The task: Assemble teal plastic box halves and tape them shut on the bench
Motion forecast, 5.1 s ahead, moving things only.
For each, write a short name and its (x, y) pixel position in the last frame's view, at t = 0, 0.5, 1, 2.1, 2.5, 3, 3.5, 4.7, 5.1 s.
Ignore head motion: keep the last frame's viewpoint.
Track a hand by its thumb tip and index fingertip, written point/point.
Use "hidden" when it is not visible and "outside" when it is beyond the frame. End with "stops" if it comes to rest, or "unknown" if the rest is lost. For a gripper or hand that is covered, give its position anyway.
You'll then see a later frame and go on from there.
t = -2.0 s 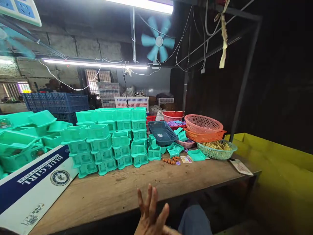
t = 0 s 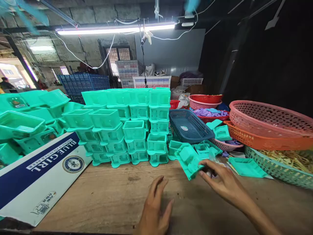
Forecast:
teal box half with inner fittings: (189, 161) (173, 193) (159, 192) (159, 200) (159, 197) (162, 197) stops
plain teal box half: (247, 167) (247, 167) (254, 170) (185, 201) (173, 199) (172, 200) stops
small white tube in clear plastic wrap: (211, 174) (199, 182) hidden hidden (179, 200) (179, 202) (179, 203) stops
left hand: (167, 200)/(168, 181) (166, 197)/(164, 189) (162, 217)/(150, 180) outside/(156, 177) (175, 232)/(157, 179) (174, 228)/(157, 180) stops
right hand: (200, 170)/(197, 166) (204, 182)/(194, 173) (253, 175)/(247, 174) (185, 230)/(183, 177) (174, 229)/(168, 177) (171, 230)/(167, 178) (170, 232)/(168, 177) (173, 227)/(167, 178) (173, 228)/(166, 180)

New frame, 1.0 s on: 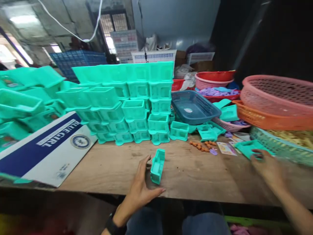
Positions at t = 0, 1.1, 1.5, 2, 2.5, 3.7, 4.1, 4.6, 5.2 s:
teal box half with inner fittings: (157, 166) (157, 172) (158, 170) (160, 170) stops
plain teal box half: (252, 149) (182, 174) (171, 172) stops
left hand: (160, 186)/(150, 156) (171, 200)/(155, 154) (171, 196)/(157, 156) (171, 193)/(157, 157) (171, 194)/(158, 158) (172, 194)/(157, 157) (172, 194)/(159, 158) stops
right hand: (251, 153)/(245, 152) (180, 195)/(181, 154) (171, 194)/(167, 155) (168, 195)/(166, 155) (168, 196)/(167, 154) (170, 192)/(166, 155) (170, 193)/(165, 157) (169, 193)/(164, 159) (170, 192)/(163, 161)

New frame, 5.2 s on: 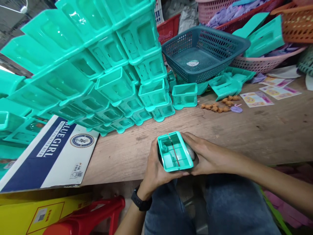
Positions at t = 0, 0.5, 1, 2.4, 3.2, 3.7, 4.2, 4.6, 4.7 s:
teal box half with inner fittings: (168, 153) (166, 153) (167, 154) (167, 156) (162, 162) stops
plain teal box half: (183, 151) (181, 151) (181, 151) (181, 154) (178, 164) (178, 168) (176, 166) (175, 168) (176, 170)
left hand: (191, 175)/(166, 137) (186, 177)/(165, 136) (185, 174)/(165, 136) (186, 181)/(163, 138) (190, 179)/(155, 154) (154, 153)/(176, 152) (181, 177)/(156, 152) (176, 181)/(155, 157) (174, 178)/(156, 159)
right hand: (187, 169)/(171, 139) (183, 172)/(170, 133) (182, 172)/(170, 134) (183, 176)/(170, 134) (189, 175)/(174, 144) (185, 177)/(175, 148) (183, 177)/(175, 145) (179, 173)/(173, 149) (178, 173)/(174, 149)

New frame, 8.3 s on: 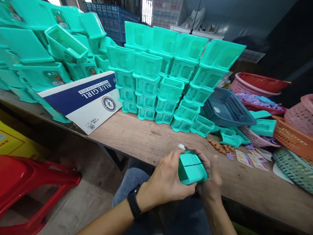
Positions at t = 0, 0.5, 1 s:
teal box half with inner fittings: (190, 161) (187, 162) (198, 165)
plain teal box half: (195, 174) (192, 174) (203, 183)
small white tube in clear plastic wrap: (182, 147) (181, 148) (195, 144)
right hand: (217, 154)/(189, 148) (207, 150)/(184, 155) (228, 153)/(205, 154)

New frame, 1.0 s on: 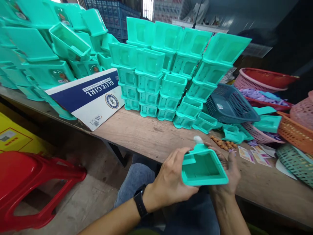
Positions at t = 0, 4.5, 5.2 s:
teal box half with inner fittings: (201, 159) hidden (141, 116)
plain teal box half: (206, 176) hidden (141, 123)

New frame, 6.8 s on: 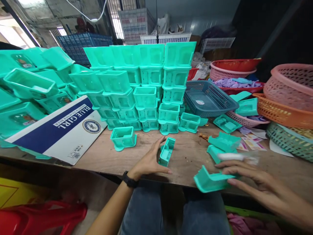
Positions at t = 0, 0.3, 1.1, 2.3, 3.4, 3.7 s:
teal box half with inner fittings: (167, 152) (168, 155) (167, 162) stops
plain teal box half: (213, 180) (184, 169) (179, 167) (179, 168) (179, 171) (179, 172)
small white tube in clear plastic wrap: (233, 157) (204, 149) (191, 156) (188, 155) stops
left hand: (172, 176)/(165, 137) (173, 180)/(166, 138) (179, 188)/(169, 146) (182, 188)/(169, 147) (177, 188)/(168, 148) (177, 187)/(168, 148)
right hand: (226, 181)/(216, 173) (195, 166)/(185, 152) (176, 186)/(182, 149) (175, 188)/(183, 149) (175, 188)/(180, 152) (175, 189)/(180, 152)

